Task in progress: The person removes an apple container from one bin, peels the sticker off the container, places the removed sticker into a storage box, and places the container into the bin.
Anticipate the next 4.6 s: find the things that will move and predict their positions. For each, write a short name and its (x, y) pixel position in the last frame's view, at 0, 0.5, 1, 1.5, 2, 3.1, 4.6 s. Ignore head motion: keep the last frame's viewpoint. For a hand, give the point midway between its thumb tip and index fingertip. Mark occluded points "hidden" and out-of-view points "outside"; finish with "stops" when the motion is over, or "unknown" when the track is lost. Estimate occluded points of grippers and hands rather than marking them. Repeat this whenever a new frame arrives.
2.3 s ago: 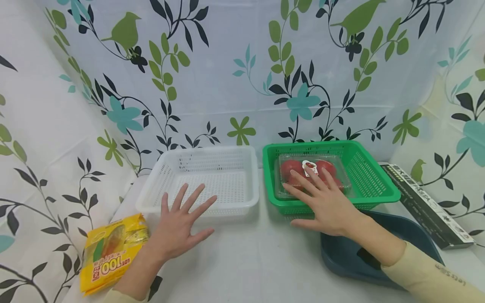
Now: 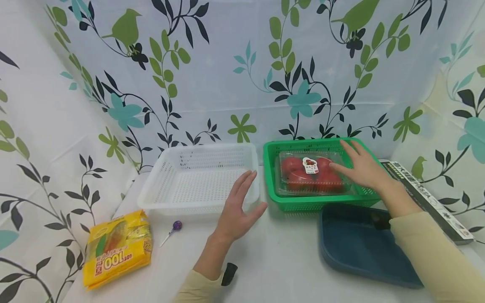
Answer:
clear plastic container of red fruit: (312, 173) (312, 173) (312, 173) (312, 173) (312, 173) (313, 170) (322, 157)
white fruit label sticker: (310, 165) (310, 165) (310, 165) (310, 165) (310, 165) (309, 164) (320, 145)
left hand: (257, 187) (270, 193) (275, 197) stops
right hand: (331, 152) (341, 154) (339, 159) (337, 166) (336, 168) (332, 160) (344, 148)

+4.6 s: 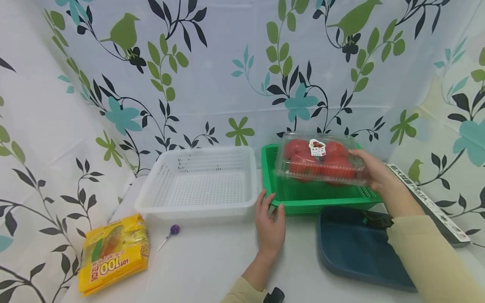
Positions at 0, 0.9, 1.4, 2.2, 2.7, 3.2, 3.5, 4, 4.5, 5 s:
clear plastic container of red fruit: (320, 160) (301, 173) (276, 189) (258, 221) (258, 234) (256, 244) (255, 249) stops
white fruit label sticker: (318, 148) (298, 160) (274, 177) (254, 209) (253, 223) (253, 233) (252, 238) stops
left hand: (276, 199) (241, 194) (215, 192) (202, 212) (203, 226) (205, 234) stops
right hand: (341, 150) (331, 160) (312, 177) (295, 197) (295, 209) (291, 220) (289, 226) (285, 229) stops

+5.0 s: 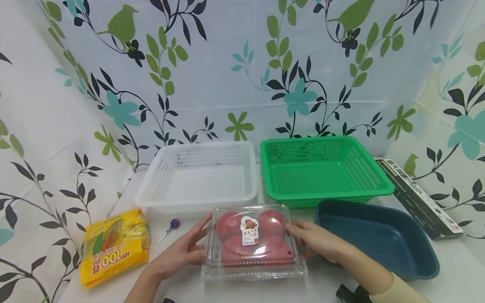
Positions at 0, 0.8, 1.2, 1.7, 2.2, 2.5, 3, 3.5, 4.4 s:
left hand: (206, 231) (205, 222) (214, 223) (218, 227) (219, 229) stops
right hand: (282, 223) (287, 199) (270, 199) (251, 206) (244, 216) (241, 218) (242, 219) (244, 222) (243, 218)

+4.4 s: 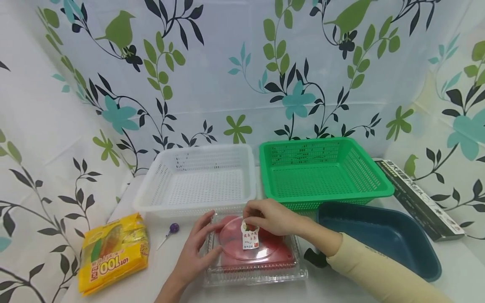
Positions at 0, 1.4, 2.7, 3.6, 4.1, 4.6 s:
white fruit label sticker: (250, 236) (300, 211) (342, 235) (337, 237) stops
right hand: (242, 221) (295, 205) (336, 227) (336, 221) (326, 208) (304, 212)

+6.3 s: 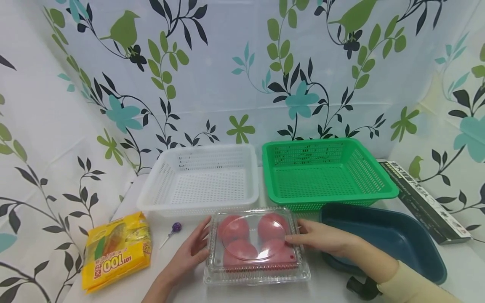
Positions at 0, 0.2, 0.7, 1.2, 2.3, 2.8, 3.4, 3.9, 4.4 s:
clear plastic container of red fruit: (255, 244) (255, 244) (255, 244) (255, 244) (254, 235) (255, 212) (251, 191) (237, 175) (225, 163)
left hand: (207, 231) (207, 231) (206, 229) (205, 227) (200, 213) (199, 197) (186, 194) (168, 201) (158, 209)
right hand: (282, 229) (285, 229) (287, 227) (288, 226) (292, 212) (289, 193) (283, 174) (269, 159) (255, 149)

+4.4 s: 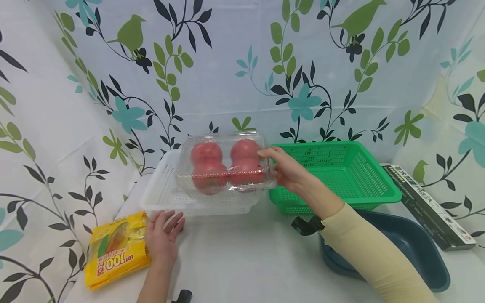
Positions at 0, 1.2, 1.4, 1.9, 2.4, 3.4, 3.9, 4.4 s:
clear plastic container of red fruit: (227, 164) (212, 158) (209, 157) (207, 157) (208, 164) (206, 174) (200, 176) (198, 177)
right hand: (257, 150) (234, 143) (230, 144) (227, 143) (226, 150) (223, 163) stops

